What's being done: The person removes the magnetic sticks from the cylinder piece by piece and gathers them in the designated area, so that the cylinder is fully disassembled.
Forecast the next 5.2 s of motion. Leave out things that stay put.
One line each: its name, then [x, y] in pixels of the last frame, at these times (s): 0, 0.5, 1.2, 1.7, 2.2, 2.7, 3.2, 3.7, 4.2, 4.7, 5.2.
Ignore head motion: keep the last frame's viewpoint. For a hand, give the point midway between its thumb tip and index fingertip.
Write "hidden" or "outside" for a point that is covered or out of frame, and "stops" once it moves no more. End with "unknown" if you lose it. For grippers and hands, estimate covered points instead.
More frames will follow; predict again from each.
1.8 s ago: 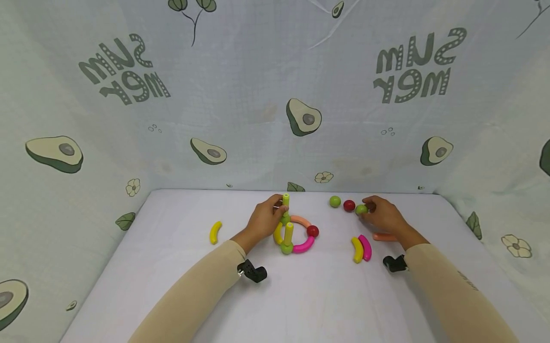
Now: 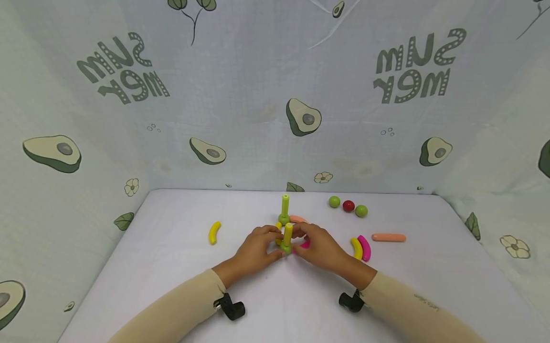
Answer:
straight yellow magnetic stick: [288, 234] [287, 236] [290, 234] [291, 230] [302, 231] [325, 231] [349, 227] [365, 226] [376, 227] [386, 228] [388, 229]
right hand: [301, 243] [297, 245] [299, 245] [300, 241] [320, 240] [346, 236] [370, 231] [387, 231] [399, 231] [408, 233] [411, 232]

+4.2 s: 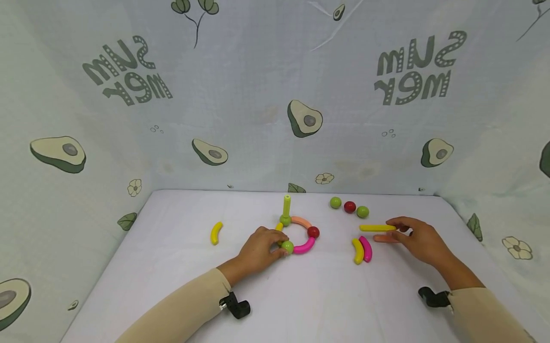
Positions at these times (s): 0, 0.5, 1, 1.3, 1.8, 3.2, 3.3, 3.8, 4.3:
straight yellow magnetic stick: [377, 228] [387, 229] stops
left hand: [298, 249] [298, 249] [298, 249] [298, 249] [298, 249] [293, 219] stops
right hand: [400, 232] [410, 234] [413, 233] [413, 233] [414, 233] [328, 214] [324, 213] [307, 215] [297, 216]

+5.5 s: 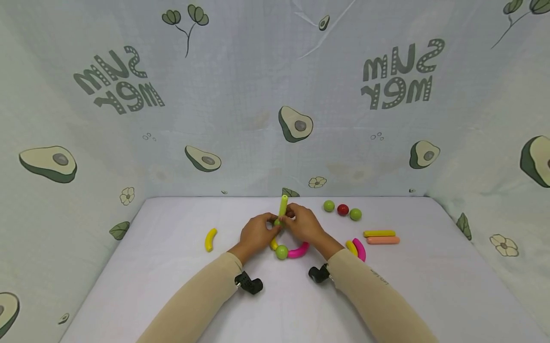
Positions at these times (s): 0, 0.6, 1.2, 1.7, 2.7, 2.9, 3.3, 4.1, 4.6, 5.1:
straight lime-green magnetic stick: [283, 207] [298, 211] [310, 215] [323, 219] [352, 227] [361, 229] [371, 234] [385, 244] stops
right hand: [292, 218] [311, 219] [326, 222] [339, 226] [370, 233] [377, 236] [387, 240] [407, 248] [410, 248] [399, 242]

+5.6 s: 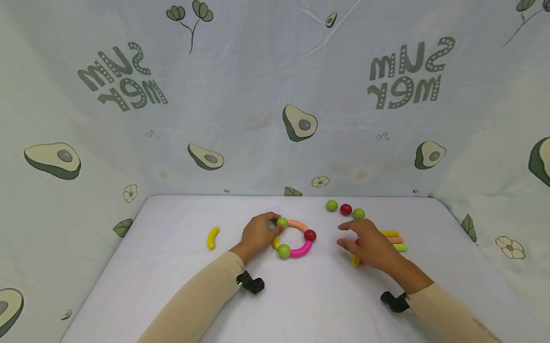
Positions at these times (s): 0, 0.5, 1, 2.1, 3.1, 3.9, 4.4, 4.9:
green magnetic ball: [282, 222] [282, 222] [282, 222] [282, 222] [283, 222] [270, 215] [254, 206] [241, 200]
left hand: [292, 224] [292, 225] [292, 224] [290, 238] [296, 225] [282, 216] [266, 207] [251, 201]
right hand: [350, 238] [309, 238] [304, 239] stops

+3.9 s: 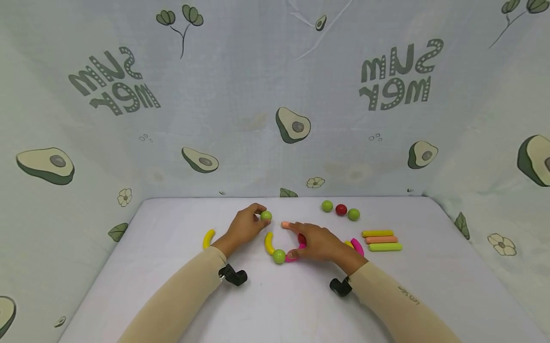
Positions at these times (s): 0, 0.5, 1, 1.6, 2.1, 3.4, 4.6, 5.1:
green magnetic ball: [266, 216] [249, 208] [236, 202] [223, 197] [215, 195] [213, 204] stops
left hand: [277, 217] [261, 209] [246, 203] [232, 197] [224, 195] [219, 203] [228, 200] [253, 220]

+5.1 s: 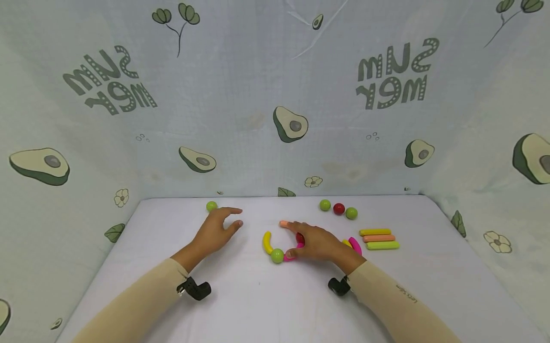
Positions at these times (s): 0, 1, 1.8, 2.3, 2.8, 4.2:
curved yellow magnetic stick: [266, 242] [266, 242] [267, 243] [265, 245] [261, 246] [232, 241]
left hand: [251, 219] [279, 255] [283, 255] [280, 253] [274, 253] [244, 245]

